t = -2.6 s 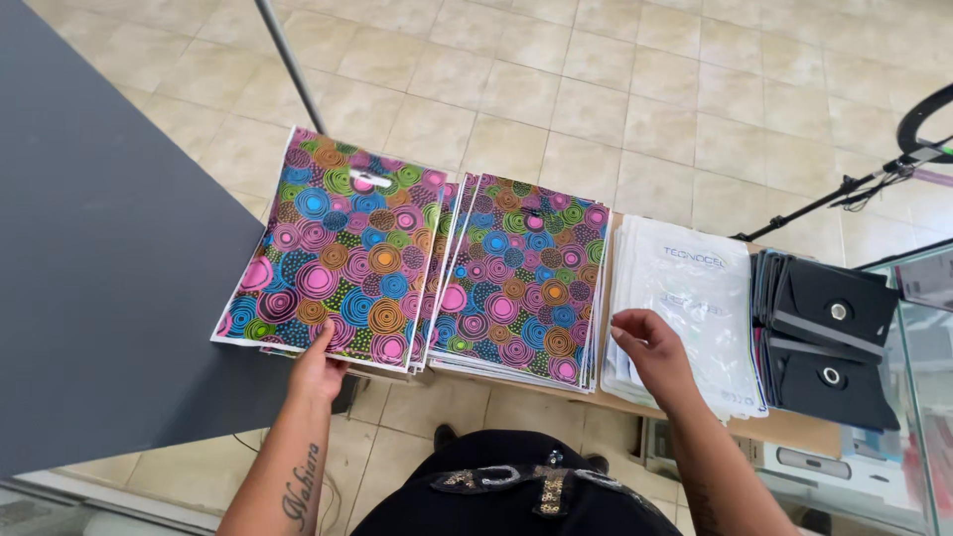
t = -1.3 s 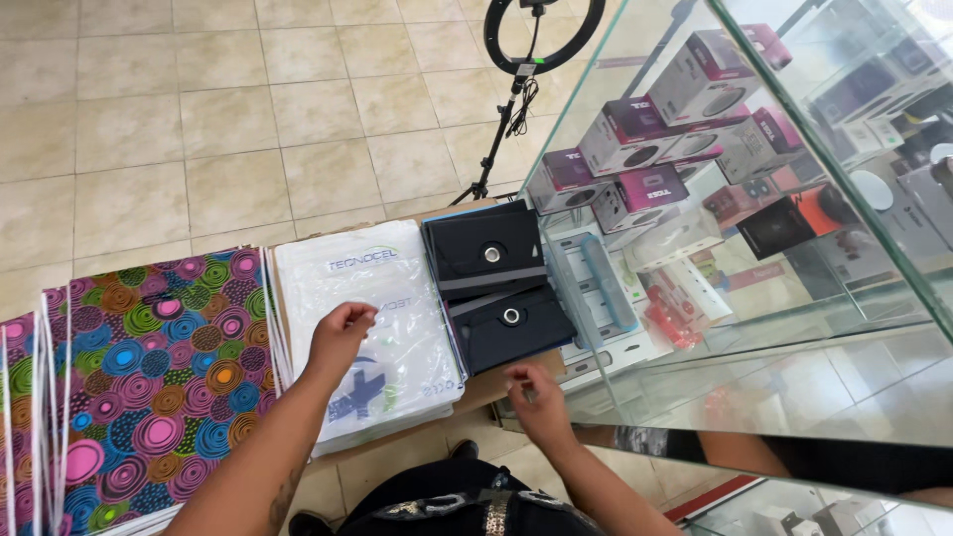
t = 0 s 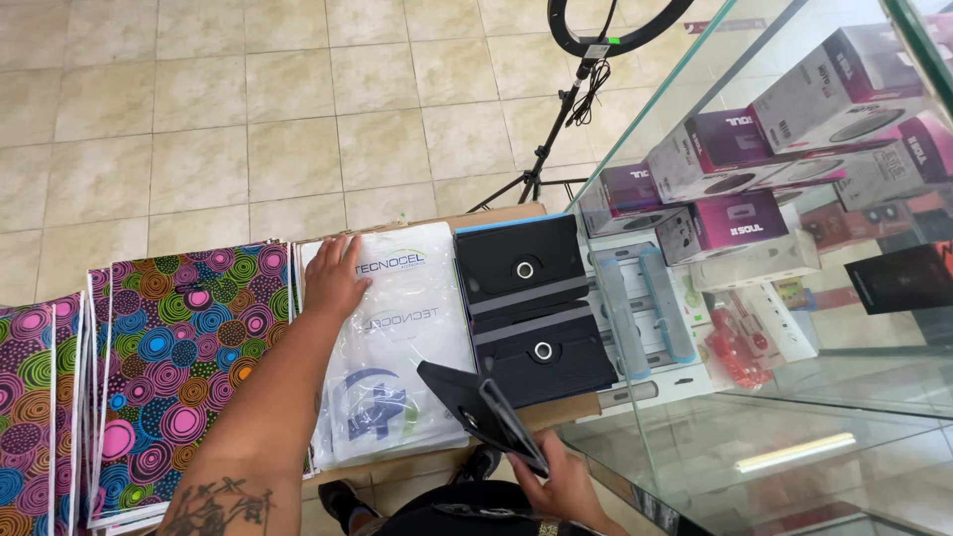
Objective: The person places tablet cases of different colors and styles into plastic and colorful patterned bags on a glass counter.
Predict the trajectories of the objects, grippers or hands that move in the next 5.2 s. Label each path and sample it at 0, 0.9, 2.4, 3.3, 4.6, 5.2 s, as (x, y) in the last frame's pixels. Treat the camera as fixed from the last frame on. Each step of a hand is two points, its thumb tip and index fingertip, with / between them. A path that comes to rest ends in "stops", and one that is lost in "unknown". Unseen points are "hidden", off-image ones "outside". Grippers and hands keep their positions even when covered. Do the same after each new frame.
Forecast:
black tablet case: (482, 414) (464, 397) (366, 471) (252, 512) outside outside
white Tecnocel plastic pouch: (393, 342) (378, 359) (221, 524) (244, 514) outside outside
left hand: (368, 279)/(358, 238) (274, 311)/(313, 296) outside outside outside outside
right hand: (516, 458)/(533, 448) (500, 448)/(512, 436) outside/(430, 500) outside/(260, 520) (364, 508)/(375, 488) (302, 503)/(303, 503)

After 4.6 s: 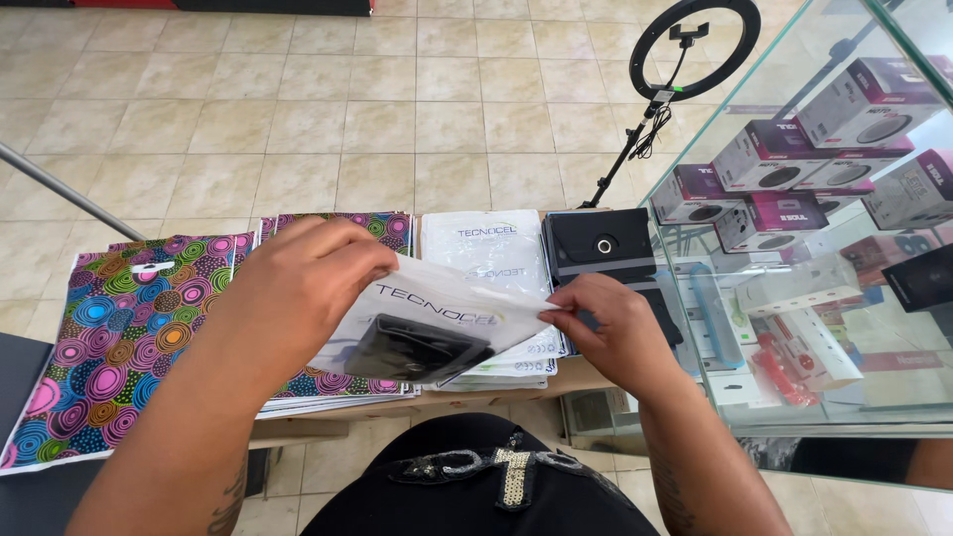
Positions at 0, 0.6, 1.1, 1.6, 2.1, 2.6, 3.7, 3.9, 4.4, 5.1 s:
black tablet case: (417, 351) (419, 319) (417, 354) (433, 359) (437, 379) (454, 377) (544, 345) (544, 337) (540, 352) (553, 326)
white Tecnocel plastic pouch: (432, 325) (436, 307) (435, 327) (442, 342) (449, 357) (458, 357) (573, 311) (578, 307) (576, 316) (593, 292)
colorful circle-patterned bag: (365, 238) (365, 238) (365, 238) (365, 238) (365, 238) (365, 238) (340, 290) (409, 291) (375, 300) (384, 305)
left hand: (367, 269)/(388, 268) (382, 269)/(401, 262) (401, 295)/(421, 283) (418, 324)/(442, 311) (435, 335)/(425, 341) (449, 340)/(442, 339) (374, 295)/(371, 280) (402, 312)/(414, 287) (469, 308)/(453, 306) (442, 315)/(442, 314)
right hand: (543, 318)/(549, 310) (511, 298)/(513, 296) (484, 304)/(485, 291) (459, 322)/(460, 318) (468, 333)/(462, 325) (471, 350)/(471, 334) (575, 350)/(578, 345) (577, 345)/(576, 345) (569, 358)/(571, 359) (593, 333)/(603, 327)

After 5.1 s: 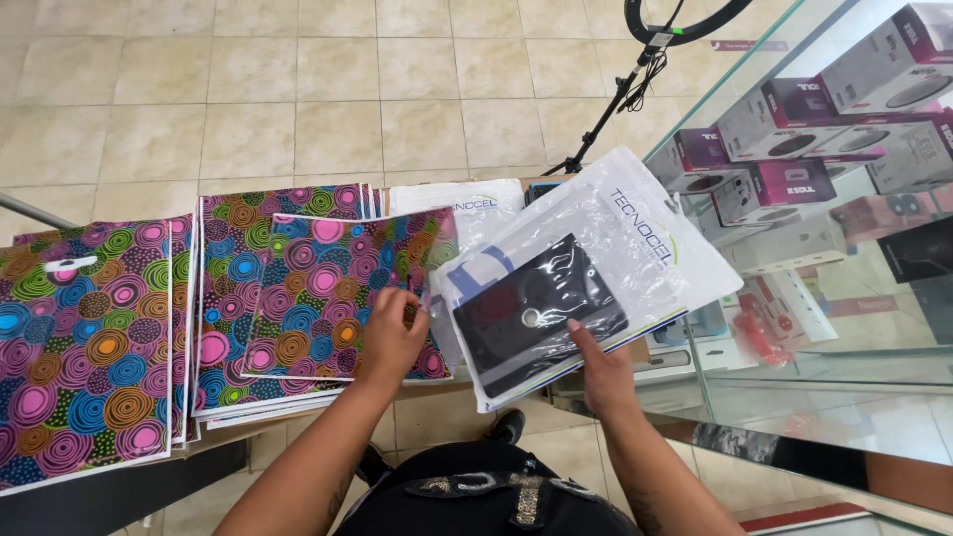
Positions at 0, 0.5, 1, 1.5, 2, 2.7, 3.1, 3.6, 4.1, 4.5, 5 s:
black tablet case: (538, 316) (521, 308) (527, 301) (492, 276) (415, 254) hidden hidden hidden hidden hidden hidden
white Tecnocel plastic pouch: (581, 278) (569, 273) (549, 257) (499, 199) (372, 171) hidden hidden hidden hidden hidden hidden
colorful circle-patterned bag: (350, 298) (380, 347) (393, 375) (398, 375) (381, 403) (233, 470) (217, 403) outside outside outside (55, 377)
left hand: (415, 310)/(415, 308) (459, 335)/(456, 336) (443, 329)/(468, 336) (369, 294)/(371, 275) (297, 313)/(291, 299) (138, 350)/(183, 331) outside (106, 502)/(139, 451) (58, 435)/(70, 436) (17, 450)/(72, 514) (294, 399)/(284, 423)
right hand: (580, 325)/(590, 315) (535, 336)/(545, 328) (548, 320)/(538, 308) (538, 319)/(547, 281) (504, 286)/(508, 279) (460, 407)/(441, 280) (381, 342)/(379, 323) (211, 315)/(212, 316) (276, 397)/(282, 373) (430, 345)/(429, 330) (512, 347)/(489, 334)

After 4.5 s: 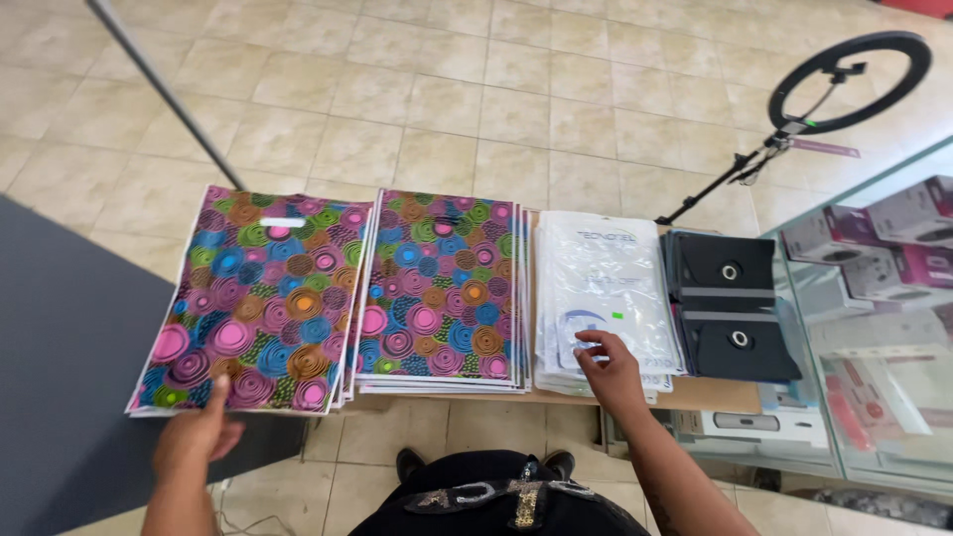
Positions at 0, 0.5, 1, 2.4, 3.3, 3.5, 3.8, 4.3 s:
colorful circle-patterned bag: (256, 302) (383, 297) stops
black tablet case: (740, 347) (740, 347) (740, 347) (740, 347) (740, 347) (740, 347) (740, 347) (713, 343)
white Tecnocel pouch with green sticker: (605, 295) (605, 295) (602, 299) (624, 317) (669, 351) (643, 366) (567, 365) (608, 359)
left hand: (212, 375)/(237, 444) (455, 375)/(437, 397) (554, 318)/(530, 308) (624, 371)/(600, 390) (634, 369)/(644, 338) (583, 383)/(601, 350) (491, 395)/(500, 382) (559, 388)/(549, 382)
right hand: (579, 349)/(578, 336) (632, 369)/(610, 354) (652, 385)/(640, 374) (627, 366)/(613, 367) (668, 379)/(661, 376) (695, 388)/(664, 367) (729, 420)/(726, 372) (743, 357)/(750, 381)

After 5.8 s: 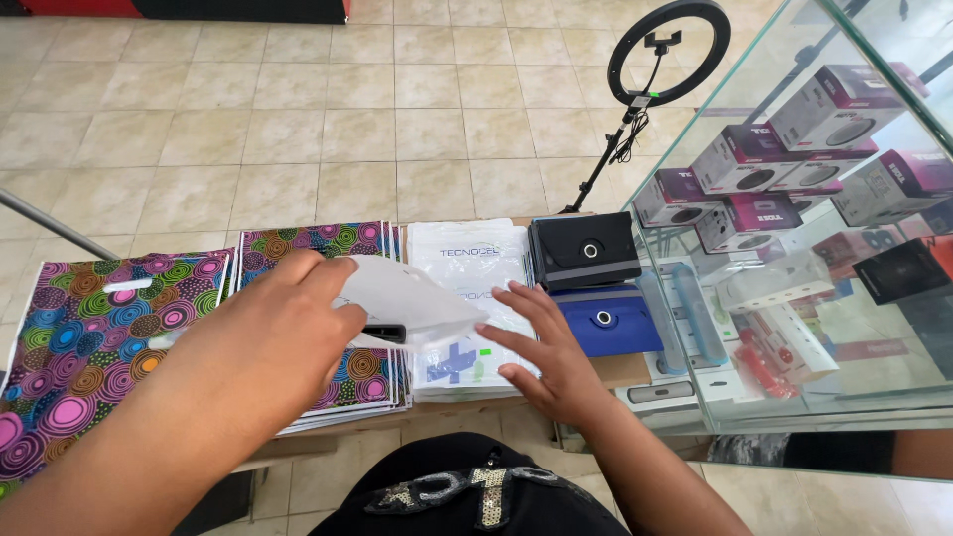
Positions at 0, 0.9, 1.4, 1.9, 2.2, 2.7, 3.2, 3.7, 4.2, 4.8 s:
black tablet case: (384, 332) (396, 314) (447, 343) (404, 384) (385, 395) (390, 415) (412, 406) (435, 407) (509, 363) (549, 340)
white Tecnocel pouch with green sticker: (390, 305) (399, 287) (447, 337) (404, 371) (396, 380) (403, 395) (412, 395) (436, 386) (474, 373) (588, 295)
colorful circle-patterned bag: (313, 253) (313, 253) (313, 253) (313, 253) (313, 253) (313, 253) (313, 253) (313, 253) (313, 253) (307, 313)
left hand: (311, 343)/(331, 348) (321, 340)/(324, 334) (340, 361)/(359, 340) (310, 354)/(260, 293) (321, 364)/(272, 325) (357, 383)/(324, 336) (391, 392)/(376, 351) (428, 380)/(416, 347) (460, 371)/(455, 375) (381, 239)/(368, 237)
right hand: (498, 373)/(472, 334) (611, 275)/(617, 280) (532, 328)/(535, 316) (527, 355)/(527, 346) (510, 344)/(511, 338) (480, 358)/(482, 350) (452, 379)/(458, 377) (453, 373)/(459, 376) (492, 376)/(496, 374) (587, 368)/(591, 351)

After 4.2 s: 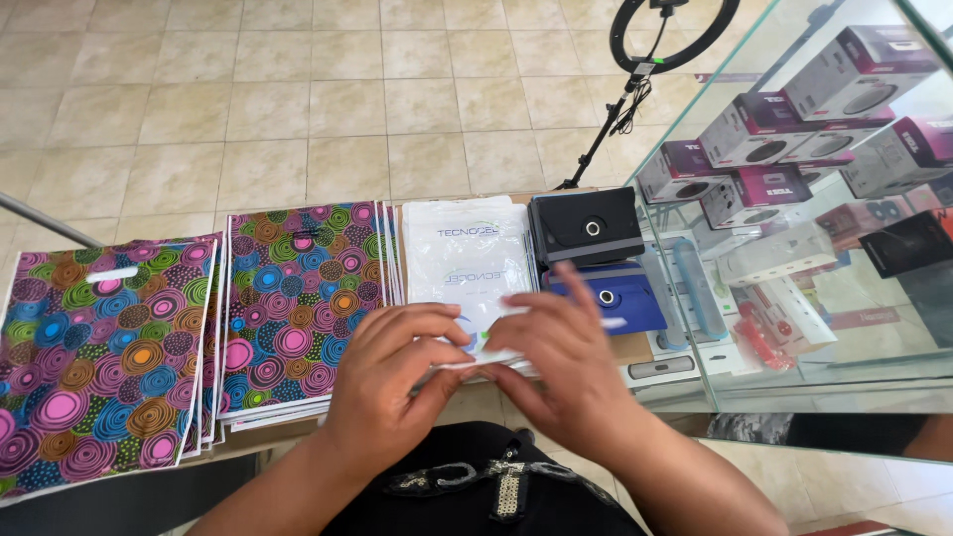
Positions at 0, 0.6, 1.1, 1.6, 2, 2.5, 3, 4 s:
black tablet case: (513, 346) (551, 319) (575, 330) (567, 337) (582, 350) (602, 342) (581, 320) (570, 326)
white Tecnocel pouch with green sticker: (479, 362) (590, 272) (606, 294) (606, 311) (626, 312) (644, 312) (636, 293) (609, 297)
colorful circle-patterned bag: (301, 305) (302, 298) (318, 286) (409, 311) (420, 316) (422, 312) (428, 330) (453, 331)
left hand: (465, 361)/(460, 365) (375, 219)/(361, 217) (358, 286)/(349, 265) (426, 386)/(444, 357) (501, 326)/(493, 325) (481, 329)/(484, 327) (496, 349)/(499, 334) (520, 356)/(523, 335)
right hand: (498, 363)/(502, 362) (589, 345)/(593, 328) (615, 347)/(610, 341) (593, 354)/(589, 357) (616, 376)/(619, 363) (642, 357)/(652, 336) (600, 346)/(605, 329) (572, 357)/(576, 340)

